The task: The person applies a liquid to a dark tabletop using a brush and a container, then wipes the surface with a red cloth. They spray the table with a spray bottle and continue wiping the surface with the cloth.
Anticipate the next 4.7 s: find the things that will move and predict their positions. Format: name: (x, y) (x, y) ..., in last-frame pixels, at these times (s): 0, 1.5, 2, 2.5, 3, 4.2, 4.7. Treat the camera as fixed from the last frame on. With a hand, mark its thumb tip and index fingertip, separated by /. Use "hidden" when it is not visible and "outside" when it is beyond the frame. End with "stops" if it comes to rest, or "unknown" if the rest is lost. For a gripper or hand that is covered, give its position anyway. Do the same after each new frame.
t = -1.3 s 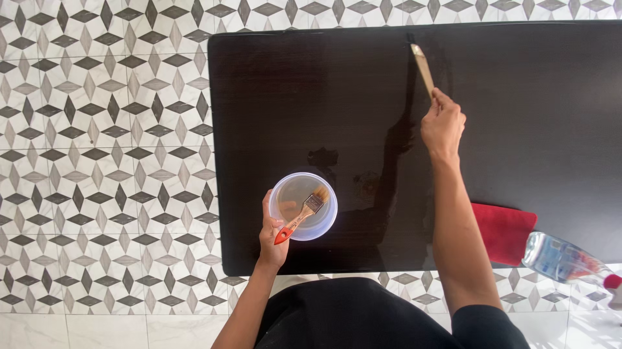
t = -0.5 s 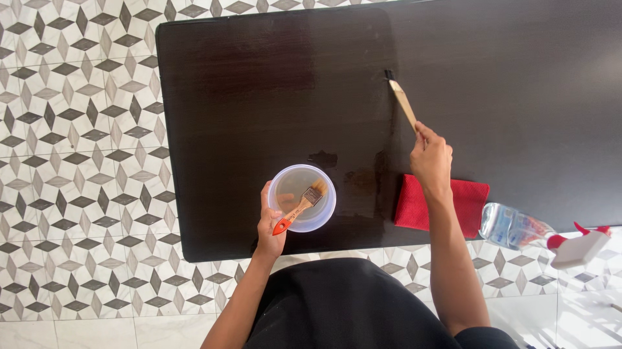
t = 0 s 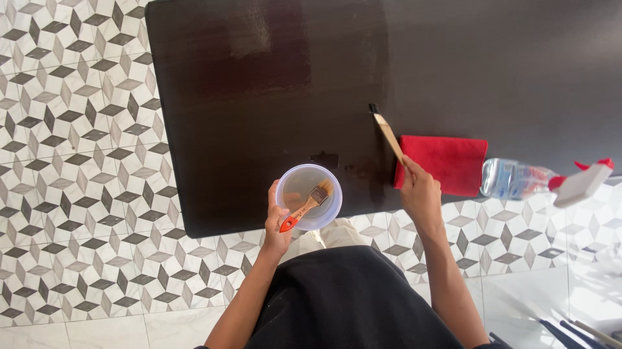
long wooden-handled brush: (392, 141) (416, 205) (386, 237) (386, 205) (408, 179) (380, 196) (376, 187)
round translucent plastic container: (309, 197) (337, 251) (333, 249) (328, 243) (324, 241) (319, 225) (319, 219)
small orange-handled paintbrush: (306, 207) (336, 261) (332, 260) (326, 254) (322, 251) (318, 235) (318, 228)
left hand: (284, 211)/(283, 179) (317, 269)/(311, 236) (313, 269)/(305, 235) (307, 261)/(299, 229) (303, 259)/(297, 225) (299, 240)/(295, 208) (300, 233)/(295, 203)
right hand: (407, 165)/(405, 154) (435, 235)/(431, 222) (414, 248)/(407, 240) (409, 231)/(402, 220) (422, 212)/(421, 198) (400, 223)/(395, 209) (395, 211)/(391, 200)

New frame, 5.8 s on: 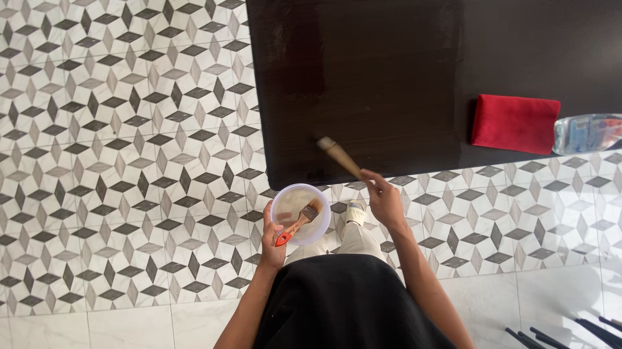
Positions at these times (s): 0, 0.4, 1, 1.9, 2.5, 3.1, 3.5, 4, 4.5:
long wooden-handled brush: (345, 161) (338, 160) (353, 146) (344, 140) (315, 146) (305, 132) (329, 70) (302, 56) (283, 50)
round translucent plastic container: (300, 213) (293, 214) (296, 202) (287, 199) (280, 197) (273, 191) (276, 183) (276, 175) (275, 173)
small orange-handled paintbrush: (299, 223) (292, 222) (295, 212) (286, 208) (279, 206) (273, 200) (275, 192) (275, 183) (273, 181)
left hand: (280, 226)/(277, 199) (271, 226)/(268, 200) (274, 216)/(272, 189) (265, 214)/(262, 187) (258, 210)/(254, 186) (250, 205)/(248, 181) (255, 199)/(248, 173) (254, 190)/(249, 164) (253, 188)/(249, 161)
right hand: (367, 184)/(363, 172) (361, 183)/(356, 171) (369, 172)/(367, 157) (369, 160)/(364, 151) (345, 154)/(338, 142) (332, 134)/(327, 126) (339, 99)/(338, 90) (318, 85)/(318, 72) (305, 69)/(299, 60)

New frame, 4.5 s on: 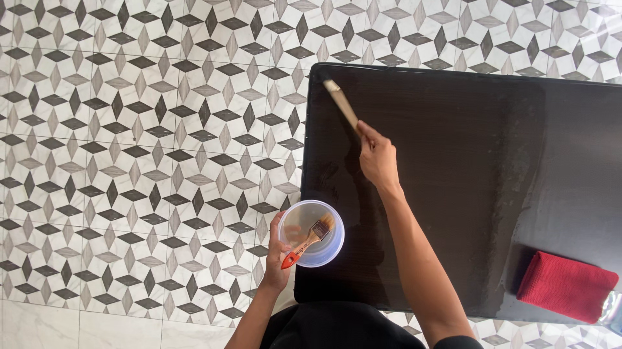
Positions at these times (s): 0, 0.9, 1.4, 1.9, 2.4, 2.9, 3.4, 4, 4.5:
long wooden-handled brush: (346, 109) (388, 144) (379, 192) (392, 223) (385, 233) (421, 252) (407, 289) (447, 282) (485, 312)
round translucent plastic container: (311, 233) (326, 249) (325, 260) (328, 272) (330, 281) (332, 297) (334, 311) (362, 301) (414, 273)
small orange-handled paintbrush: (308, 241) (320, 255) (321, 266) (322, 278) (325, 286) (325, 300) (326, 314) (353, 303) (401, 280)
left hand: (287, 248)/(284, 211) (299, 259)/(298, 222) (300, 270)/(297, 231) (299, 279)/(299, 239) (301, 287)/(301, 248) (302, 297)/(303, 257) (306, 311)/(308, 268) (329, 298)/(331, 258) (375, 274)/(370, 233)
right hand: (365, 133)/(359, 120) (418, 163)/(412, 152) (412, 209)/(407, 193) (421, 246)/(419, 232) (413, 251)/(409, 237) (445, 279)/(443, 264) (428, 314)/(424, 296) (456, 327)/(454, 305) (491, 327)/(491, 291)

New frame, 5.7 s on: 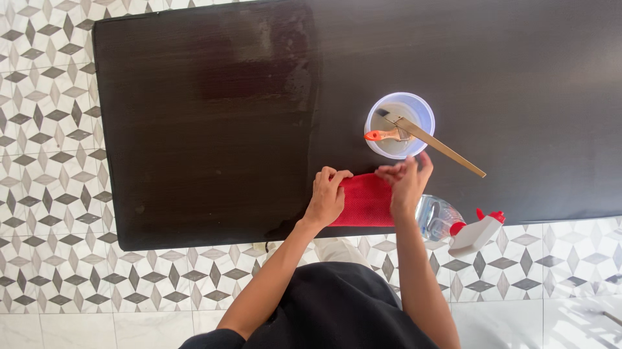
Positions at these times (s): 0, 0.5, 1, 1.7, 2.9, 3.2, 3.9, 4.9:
folded red cloth: (366, 200) (342, 216) (335, 231) (257, 246) (283, 247) (260, 231) (282, 160) (271, 229)
left hand: (340, 190)/(350, 177) (315, 207)/(319, 193) (333, 241)/(333, 216) (266, 253)/(258, 231) (287, 250)/(283, 225) (269, 237)/(262, 214) (293, 167)/(287, 140) (280, 227)/(273, 204)
right hand: (408, 159)/(418, 152) (335, 221)/(339, 197) (335, 228)/(341, 198) (264, 246)/(263, 218) (291, 244)/(293, 218) (270, 231)/(268, 206) (295, 161)/(292, 134) (283, 227)/(284, 200)

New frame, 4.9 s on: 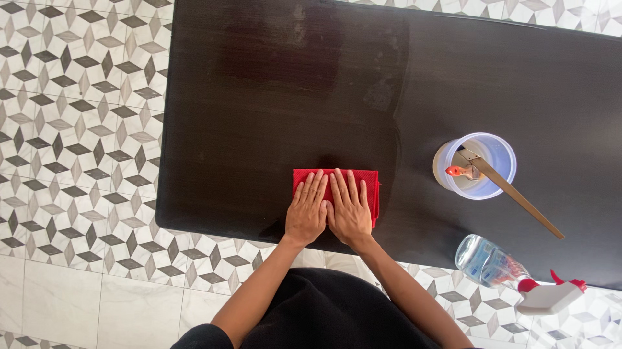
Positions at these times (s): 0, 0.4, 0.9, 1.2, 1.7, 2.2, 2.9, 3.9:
folded red cloth: (335, 198) (323, 167) (328, 119) (346, 104) (361, 141) (322, 197) (303, 156) (351, 49)
left hand: (325, 201)/(323, 176) (311, 170)/(309, 146) (316, 125)/(314, 97) (335, 108)/(333, 79) (348, 150)/(349, 122) (310, 203)/(309, 177) (293, 163)/(289, 137) (343, 54)/(348, 22)
right hand: (328, 202)/(335, 175) (315, 172)/(320, 144) (320, 125)/(326, 94) (340, 109)/(351, 77) (352, 150)/(369, 121) (315, 202)/(325, 174) (297, 160)/(302, 132) (353, 42)/(359, 15)

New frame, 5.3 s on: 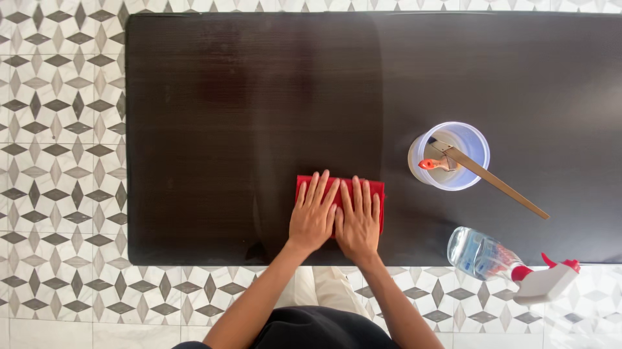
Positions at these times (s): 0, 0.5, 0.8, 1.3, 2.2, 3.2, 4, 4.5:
folded red cloth: (340, 207) (314, 229) (312, 212) (311, 178) (315, 84) (333, 204) (328, 185) (329, 131)
left hand: (334, 205)/(335, 180) (307, 227)/(301, 205) (303, 208)/(298, 185) (303, 174)/(299, 151) (306, 81)/(305, 53) (325, 204)/(324, 179) (321, 183)/(318, 159) (321, 128)/(318, 103)
right hand: (338, 208)/(344, 181) (312, 231)/(311, 205) (306, 211)/(306, 184) (306, 177)/(309, 151) (310, 83)/(314, 52) (328, 207)/(335, 179) (323, 183)/(327, 156) (324, 128)/(328, 100)

